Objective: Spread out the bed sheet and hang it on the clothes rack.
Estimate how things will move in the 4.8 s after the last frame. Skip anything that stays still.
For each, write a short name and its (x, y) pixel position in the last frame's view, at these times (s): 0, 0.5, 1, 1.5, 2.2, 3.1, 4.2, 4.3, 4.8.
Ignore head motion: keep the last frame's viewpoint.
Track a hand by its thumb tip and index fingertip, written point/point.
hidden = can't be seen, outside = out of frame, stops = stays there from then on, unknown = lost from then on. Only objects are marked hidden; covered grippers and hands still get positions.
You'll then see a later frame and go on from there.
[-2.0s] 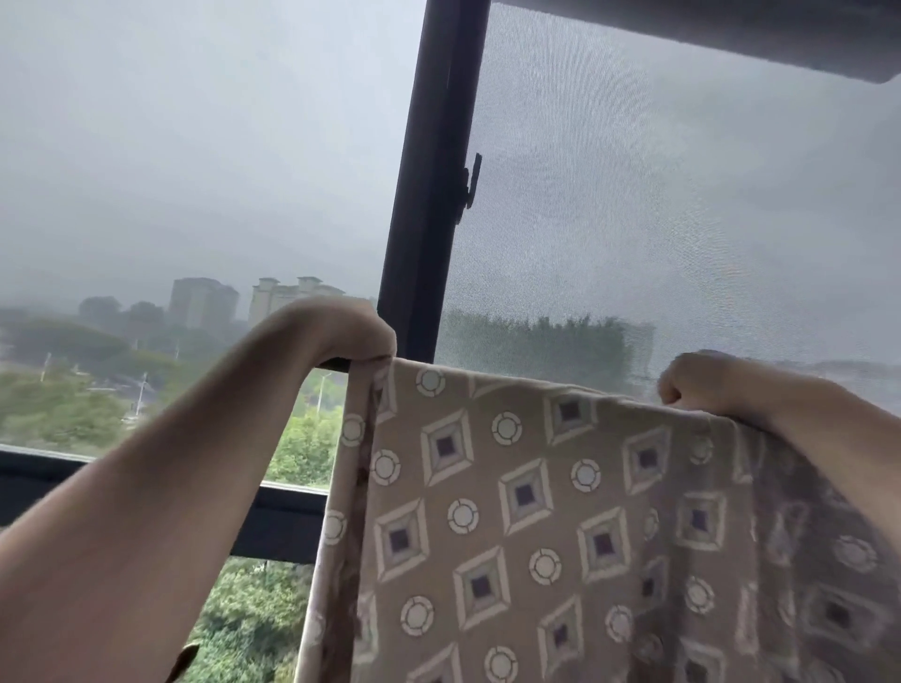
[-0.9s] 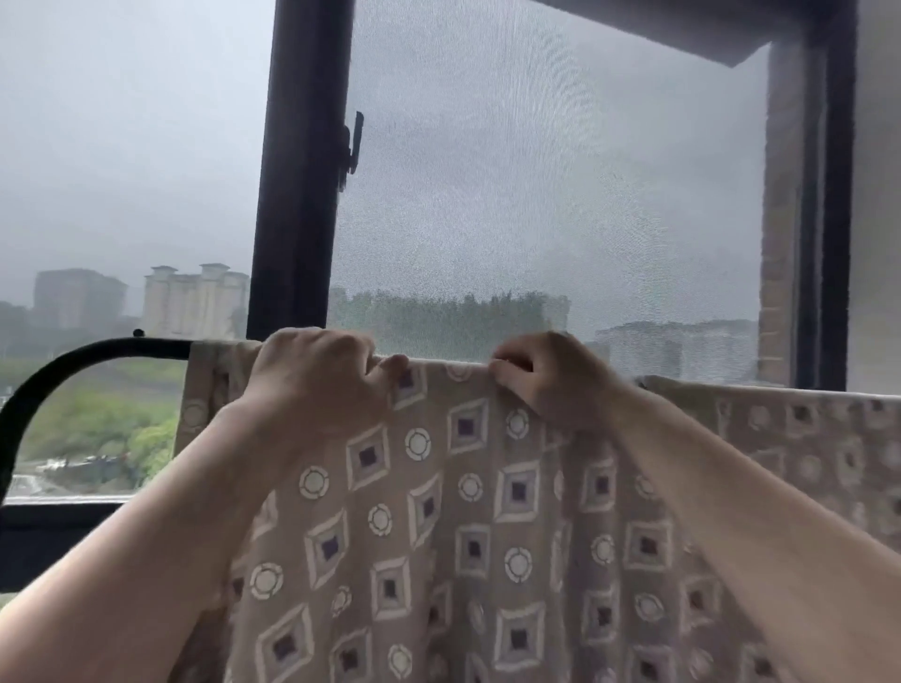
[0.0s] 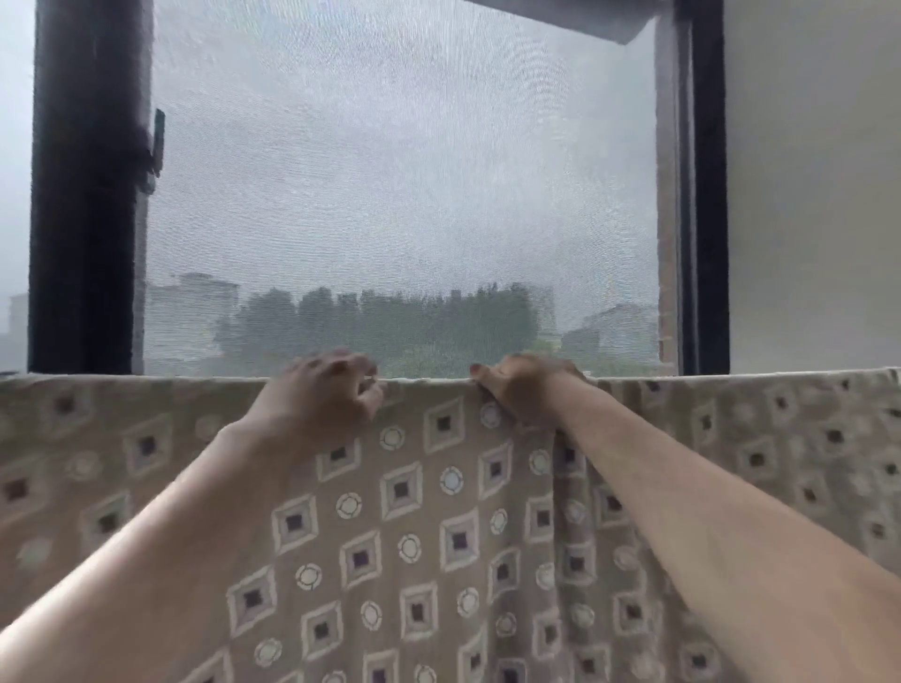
beige patterned bed sheet: (450, 528) (564, 532) (650, 506) (710, 492) (741, 498) (760, 474) (765, 474) (772, 475) (793, 478)
left hand: (384, 377)/(369, 394) (476, 372)/(419, 409) (645, 374)/(604, 389) (667, 374)/(589, 404) (706, 372)/(670, 402) (743, 371)/(690, 403) (784, 370)/(776, 390) (776, 372)/(770, 395) (775, 363)/(765, 399)
right hand: (468, 364)/(504, 405) (686, 368)/(698, 398) (672, 360)/(699, 391) (778, 362)/(806, 394) (854, 403)/(847, 384) (875, 405)/(864, 407) (843, 338)/(857, 350) outside outside

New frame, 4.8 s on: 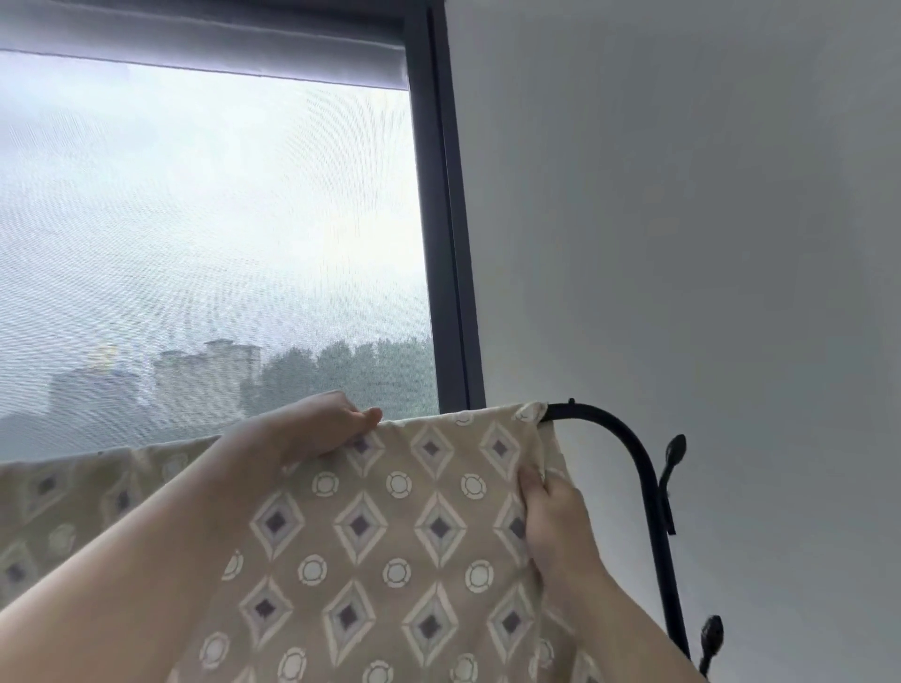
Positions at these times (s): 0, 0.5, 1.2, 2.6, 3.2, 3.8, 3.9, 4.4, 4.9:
beige patterned bed sheet: (331, 556) (331, 543) (337, 554) (345, 546) (332, 535) (316, 548) (313, 550) (313, 535) (340, 556)
left hand: (383, 410)/(360, 454) (388, 398)/(359, 451) (423, 418)/(381, 439) (359, 409)/(331, 434) (317, 404)/(302, 425) (305, 450)/(294, 454) (284, 452)/(280, 455) (300, 352)/(289, 371) (311, 447)/(309, 460)
right hand: (529, 456)/(501, 479) (504, 367)/(515, 382) (493, 397)/(513, 414) (511, 361)/(514, 377) (505, 364)/(512, 385) (477, 419)/(491, 429) (474, 417)/(489, 429) (476, 377)/(486, 408) (492, 382)/(515, 410)

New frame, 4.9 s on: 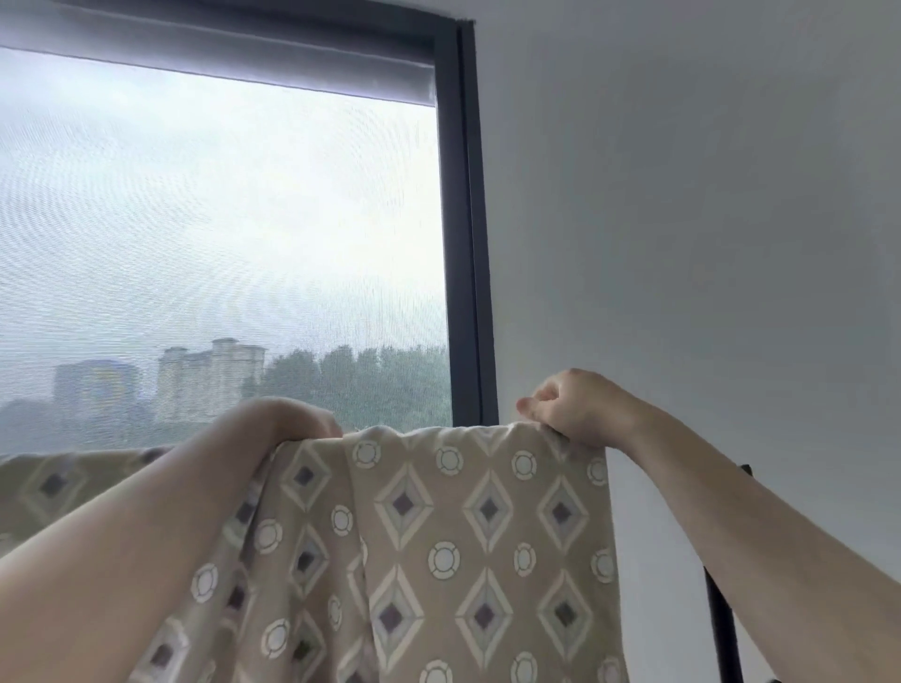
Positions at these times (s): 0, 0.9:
left hand: (332, 453)/(329, 466) (314, 468)/(310, 481)
right hand: (515, 398)/(536, 427) (434, 418)/(472, 452)

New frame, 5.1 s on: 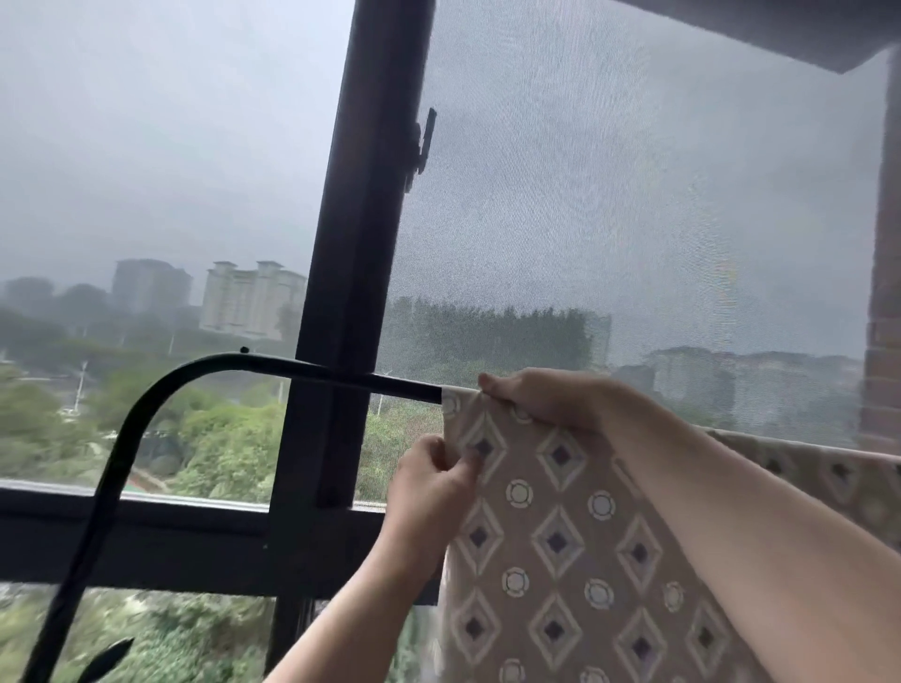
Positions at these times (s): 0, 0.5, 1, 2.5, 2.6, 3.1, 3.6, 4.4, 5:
beige patterned bed sheet: (633, 563) (630, 556) (652, 556) (626, 544) (622, 543) (606, 542) (620, 550) (609, 548) (587, 555)
left hand: (483, 447)/(475, 460) (458, 343)/(444, 360) (432, 349)/(426, 374) (473, 365)/(451, 396) (492, 331)/(472, 389) (463, 374)/(446, 386) (467, 356)/(452, 368) (393, 357)/(367, 372) (430, 400)/(428, 387)
right hand: (475, 370)/(497, 433) (501, 357)/(504, 416) (564, 399)/(580, 407) (528, 364)/(536, 395) (533, 347)/(555, 380) (527, 364)/(558, 399) (532, 363)/(548, 397) (541, 402)/(566, 440) (464, 383)/(494, 430)

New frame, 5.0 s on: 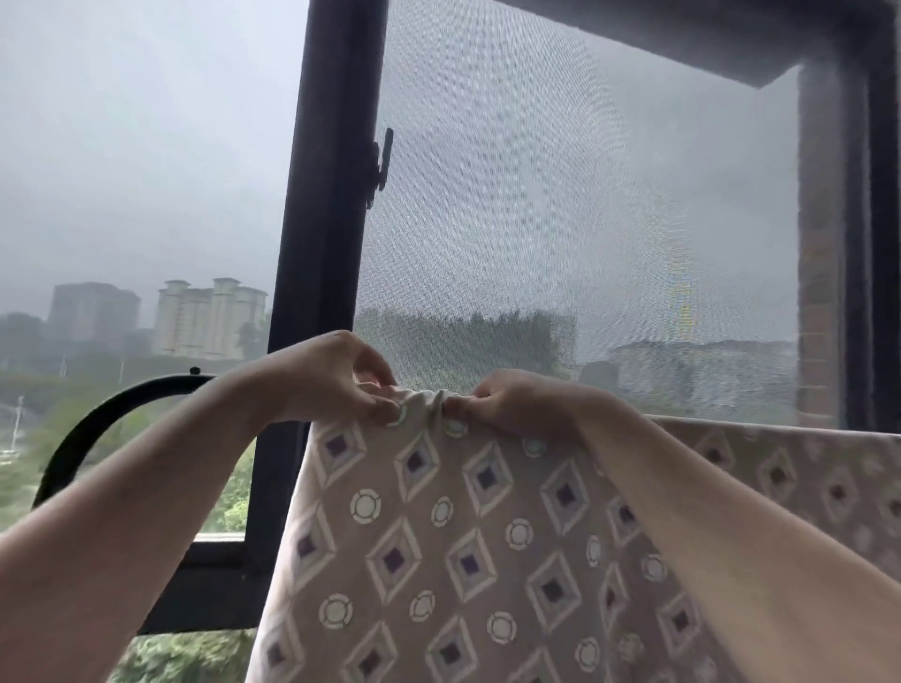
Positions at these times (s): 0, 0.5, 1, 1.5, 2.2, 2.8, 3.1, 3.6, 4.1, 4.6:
beige patterned bed sheet: (563, 549) (560, 574) (548, 559) (556, 561) (558, 558) (565, 549) (606, 542) (690, 547) (758, 547) (818, 525)
left hand: (405, 413)/(402, 401) (384, 406)/(334, 410) (364, 407)/(346, 401) (368, 402)/(330, 409) (367, 401)/(330, 411) (468, 405)/(449, 411) (482, 406)/(446, 414) (627, 424)/(578, 433) (633, 411)/(562, 433) (764, 439)/(723, 441)
right hand: (437, 395)/(469, 438) (484, 415)/(535, 429) (470, 403)/(495, 456) (484, 409)/(517, 437) (487, 408)/(516, 426) (495, 401)/(516, 425) (627, 420)/(640, 437) (670, 427)/(663, 441) (802, 433)/(840, 454) (859, 439)/(862, 447)

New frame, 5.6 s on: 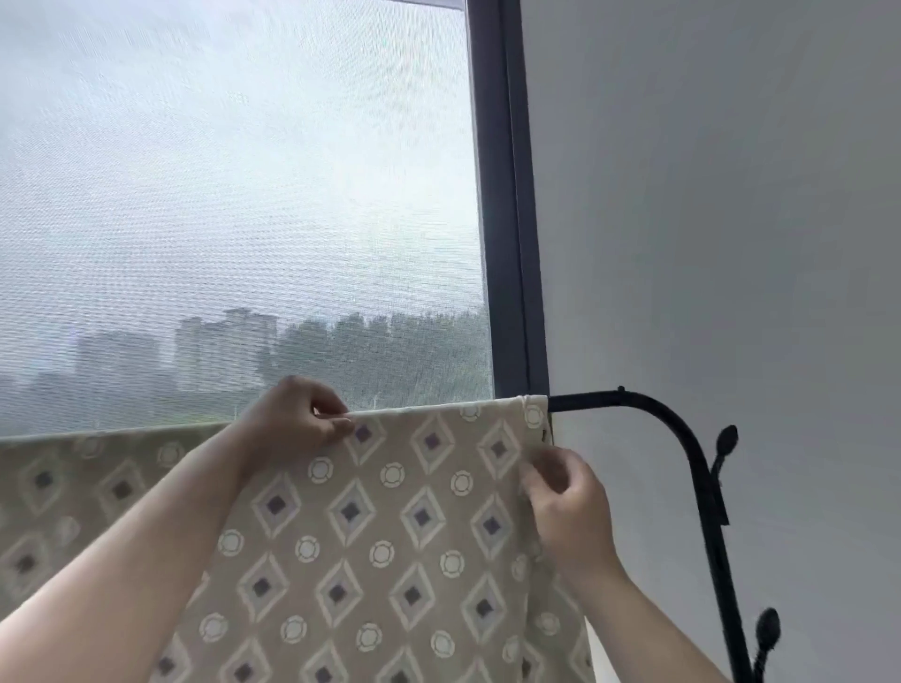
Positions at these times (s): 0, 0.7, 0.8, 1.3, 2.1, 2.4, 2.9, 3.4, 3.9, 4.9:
beige patterned bed sheet: (324, 549) (313, 523) (320, 515) (327, 478) (335, 503) (340, 504) (346, 507) (378, 507) (361, 517) (324, 524)
left hand: (354, 422)/(352, 427) (352, 405)/(340, 428) (353, 404)/(338, 424) (370, 426)/(365, 420) (400, 381)/(384, 404) (385, 402)/(379, 411) (375, 410)/(360, 430) (435, 381)/(416, 400) (414, 401)/(392, 412) (317, 414)/(273, 438)
right hand: (522, 464)/(523, 454) (523, 451)/(517, 464) (526, 415)/(526, 430) (504, 361)/(520, 368) (481, 370)/(503, 386) (481, 394)/(488, 382) (514, 354)/(517, 375) (496, 358)/(510, 377) (487, 385)/(506, 413) (525, 393)/(553, 395)

